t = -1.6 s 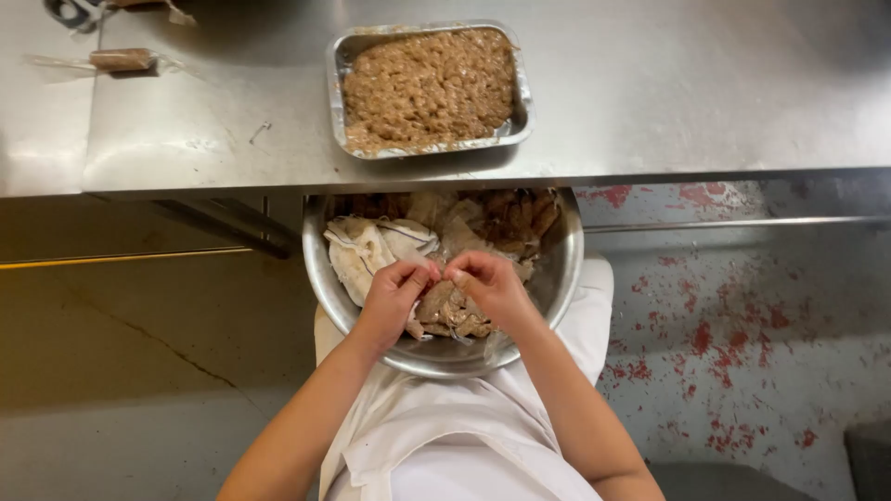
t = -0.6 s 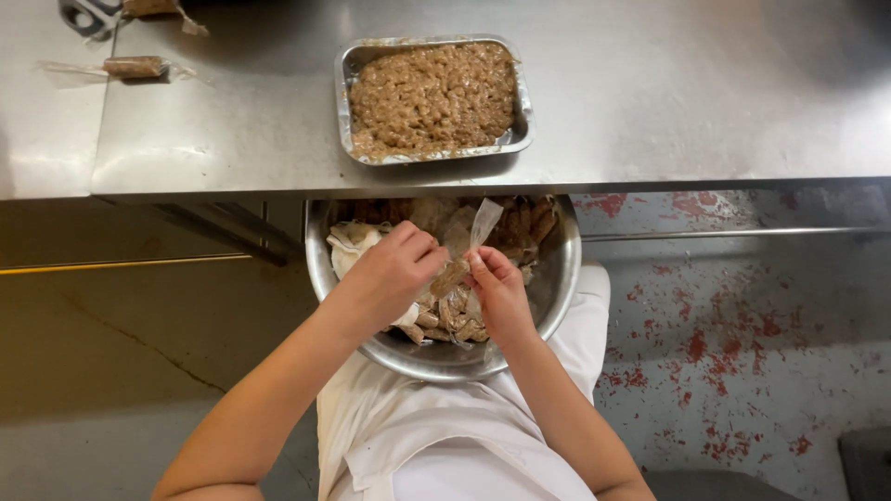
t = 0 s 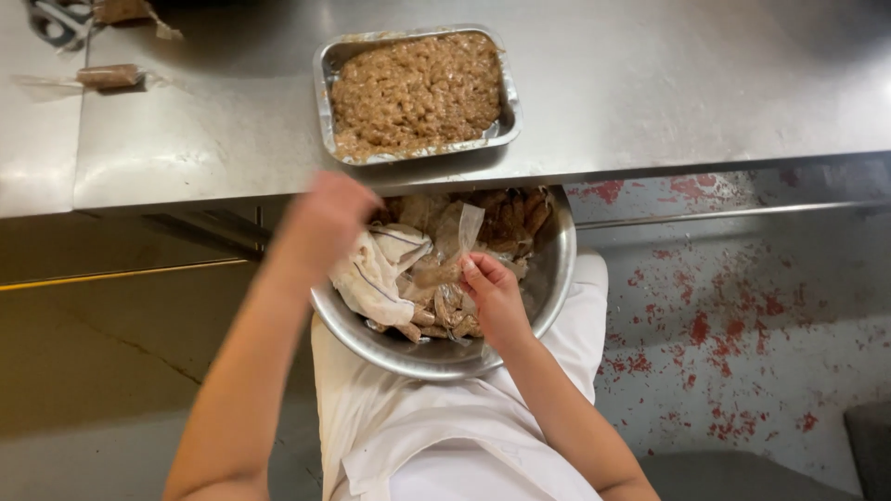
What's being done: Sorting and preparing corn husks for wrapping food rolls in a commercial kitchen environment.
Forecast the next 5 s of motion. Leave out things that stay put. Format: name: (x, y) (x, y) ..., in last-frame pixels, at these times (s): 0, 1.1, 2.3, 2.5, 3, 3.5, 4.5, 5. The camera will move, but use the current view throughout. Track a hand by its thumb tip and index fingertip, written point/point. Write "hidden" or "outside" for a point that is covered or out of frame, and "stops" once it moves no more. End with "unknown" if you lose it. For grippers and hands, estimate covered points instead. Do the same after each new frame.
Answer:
white cloth with dark stripe: (376, 274) (376, 274) (398, 280) (371, 269) stops
plastic-wrapped brown roll: (440, 274) (444, 307) (426, 289) (440, 257) hidden hidden hidden hidden
plastic-wrapped brown roll: hidden hidden hidden hidden (505, 271) (509, 270) (471, 307) (478, 286)
left hand: (352, 203)/(366, 210) (443, 303)/(442, 292) (395, 242)/(391, 232) (450, 282)/(442, 240) (466, 276)/(469, 272) (472, 252)/(455, 234) (458, 269)/(475, 245) (457, 278)/(457, 277)
right hand: (464, 263)/(457, 262) (439, 299)/(446, 293) (427, 275)/(422, 273) (456, 238)/(447, 224) (507, 263)/(504, 253) (509, 272)/(503, 259) (465, 284)/(459, 302) (490, 284)/(485, 292)

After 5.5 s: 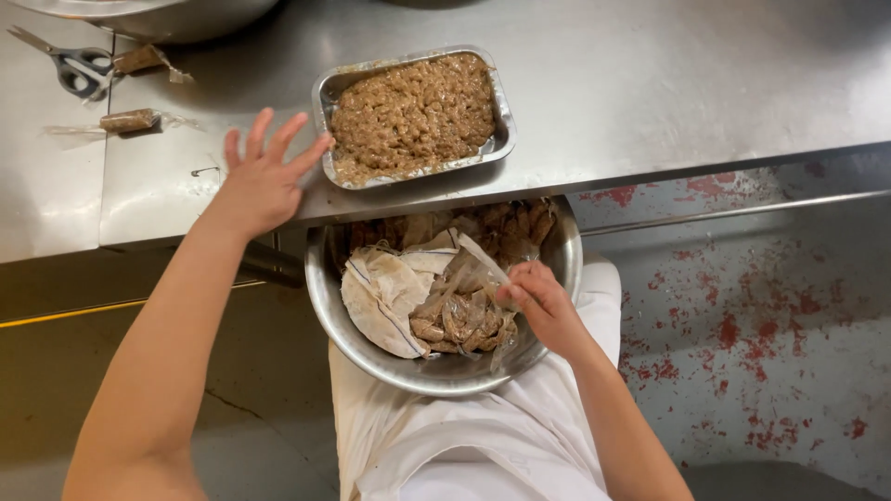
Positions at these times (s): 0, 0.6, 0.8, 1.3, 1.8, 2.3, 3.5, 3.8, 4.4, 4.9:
white cloth with dark stripe: (388, 292) (388, 292) (388, 292) (388, 292) (388, 292) (369, 287) stops
plastic-wrapped brown roll: (501, 292) (451, 280) (435, 298) (449, 318) (450, 322) (466, 314) hidden hidden hidden hidden
plastic-wrapped brown roll: hidden hidden hidden hidden hidden hidden hidden (511, 260) (463, 330) (473, 324)
left hand: (288, 187)/(327, 143) (432, 277)/(440, 286) (432, 273)/(436, 276) (445, 315)/(441, 311) (442, 310)/(445, 305) (432, 285)/(427, 279) (357, 134)/(325, 67) (507, 252)/(505, 260) (416, 217)/(428, 235) (447, 314)/(459, 310)
right hand: (512, 288)/(501, 300) (457, 262)/(452, 265) (440, 291)/(439, 282) (456, 301)/(448, 292) (449, 306)/(441, 303) (472, 289)/(459, 296) (534, 262)/(514, 252) (525, 236)/(515, 230) (468, 306)/(458, 311) (470, 310)/(479, 327)

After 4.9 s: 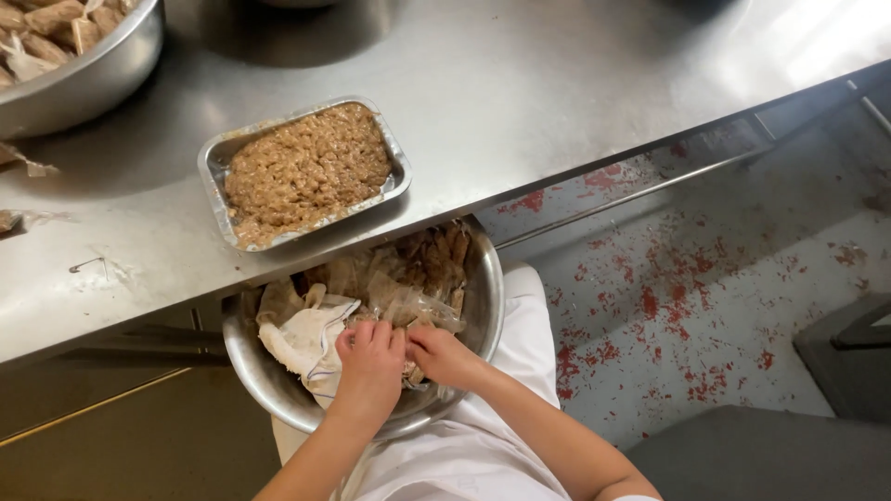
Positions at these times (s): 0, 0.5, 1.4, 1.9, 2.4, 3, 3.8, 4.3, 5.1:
plastic-wrapped brown roll: (411, 356) (493, 298) (350, 362) (369, 348) (377, 332) (398, 335) (396, 352) (394, 361) (378, 384)
left hand: (384, 353)/(394, 346) (309, 229)/(294, 228) (340, 339)/(344, 327) (147, 275)/(147, 277) (279, 308)/(284, 301) (337, 318)/(336, 313) (377, 342)/(377, 329) (389, 365)/(382, 363) (361, 346)/(368, 340)
right hand: (405, 343)/(416, 358) (498, 293)/(486, 308) (358, 353)/(356, 350) (387, 328)/(384, 334) (400, 309)/(396, 314) (411, 311)/(405, 318) (403, 342)/(402, 337) (399, 350)/(405, 338) (376, 363)/(370, 361)

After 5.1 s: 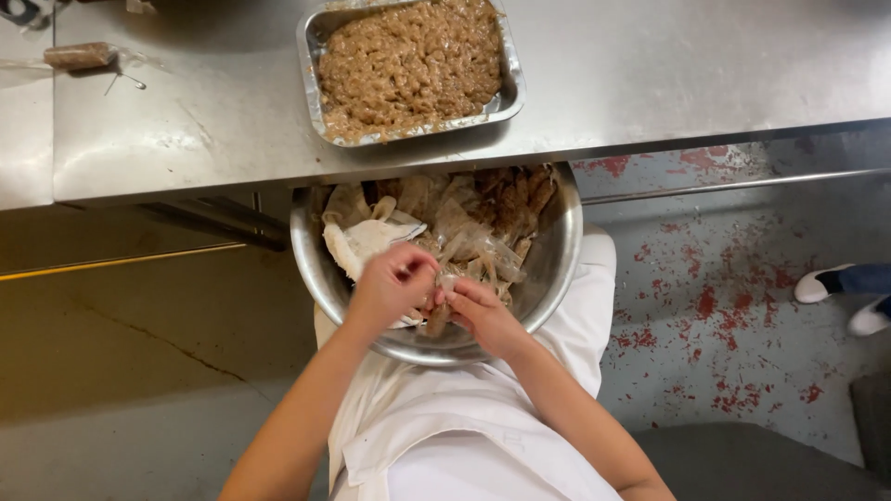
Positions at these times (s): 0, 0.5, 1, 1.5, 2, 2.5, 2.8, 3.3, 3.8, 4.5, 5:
white cloth with dark stripe: (363, 242) (421, 258) (351, 255) stops
plastic-wrapped brown roll: (439, 315) (441, 289) (443, 266) hidden hidden hidden hidden hidden hidden hidden hidden
plastic-wrapped brown roll: hidden hidden hidden (476, 273) (453, 312) (449, 292) (470, 285) (512, 272) (427, 285) (446, 279) (445, 297)
left hand: (431, 273)/(439, 268) (421, 281)/(419, 272) (447, 288)/(445, 247) (417, 255)/(427, 253) (417, 219)/(425, 245) (436, 284)/(439, 270) (457, 274)/(456, 262) (286, 171)/(316, 121) (407, 262)/(421, 287) (433, 261)/(435, 246) (440, 294)/(439, 285)
right hand: (440, 293)/(434, 289) (431, 289)/(427, 291) (467, 259)/(460, 248) (476, 255)/(462, 263) (455, 288)/(446, 295) (443, 281)/(443, 287) (482, 276)/(474, 288) (516, 266)/(501, 282) (447, 284)/(436, 301) (456, 276)/(455, 269) (451, 287)/(443, 277)

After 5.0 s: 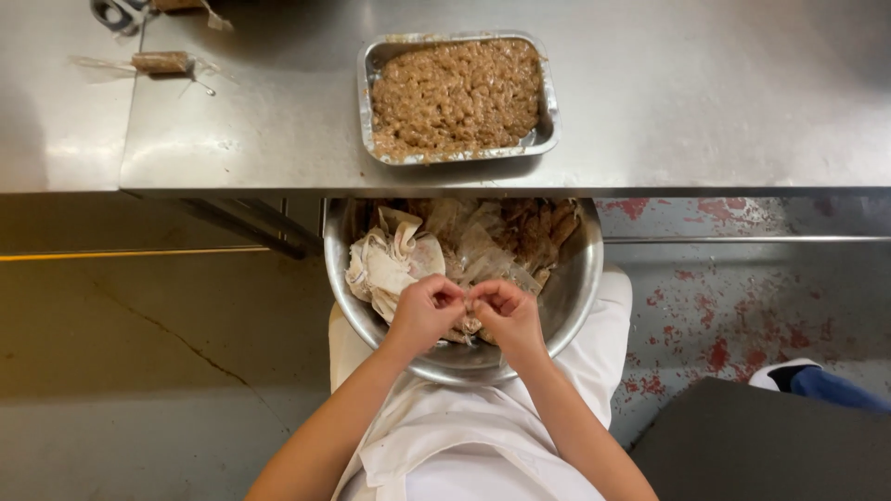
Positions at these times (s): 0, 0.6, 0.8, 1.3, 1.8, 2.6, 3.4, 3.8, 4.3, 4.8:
white cloth with dark stripe: (390, 262) (390, 262) (384, 272) (419, 284) (389, 267) stops
plastic-wrapped brown roll: (468, 313) (476, 323) (483, 320) (425, 223) (313, 34) hidden hidden hidden hidden hidden
plastic-wrapped brown roll: hidden hidden hidden hidden hidden (481, 327) (489, 304) (557, 289) (458, 255) (427, 327)
left hand: (463, 310)/(463, 301) (457, 281)/(462, 276) (437, 280)/(438, 277) (410, 248)/(407, 264) (344, 93)/(279, 13) (456, 217)/(467, 244) (478, 305)/(471, 295) (372, 182)/(395, 138) (478, 293)/(485, 312) (230, 120)/(212, 109)
right hand: (475, 304)/(468, 294) (472, 301)/(458, 308) (483, 297)/(468, 307) (447, 295)/(441, 297) (535, 284)/(528, 285) (490, 292)/(483, 301) (492, 302)/(489, 309) (554, 285)/(543, 294) (491, 245)/(482, 252) (438, 308)/(432, 310)

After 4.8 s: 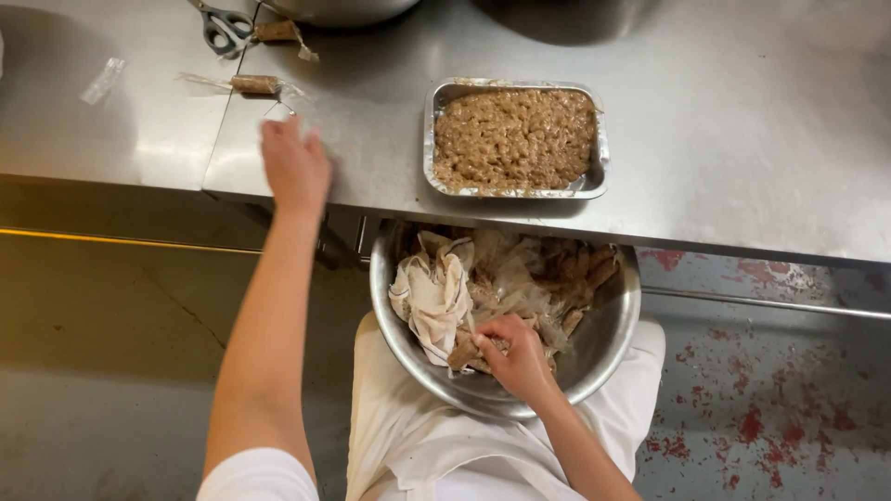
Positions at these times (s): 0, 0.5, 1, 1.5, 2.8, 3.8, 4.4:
metal safety pin: (288, 109) (346, 150) hidden hidden (375, 170) stops
plastic-wrapped brown roll: (465, 352) (496, 322) (526, 309) (510, 312) (516, 339) (505, 346) (501, 356)
left hand: (311, 138)/(298, 127) (330, 162)/(345, 152) (398, 209)/(379, 178) (513, 300)/(514, 299) (509, 337)/(511, 333) (497, 342)/(500, 340) (495, 347)/(498, 348)
right hand: (478, 334)/(472, 335) (519, 313)/(514, 312) (558, 299)/(553, 304) (529, 304)/(523, 302) (518, 330)/(516, 319) (511, 339)/(507, 327) (507, 348)/(504, 340)

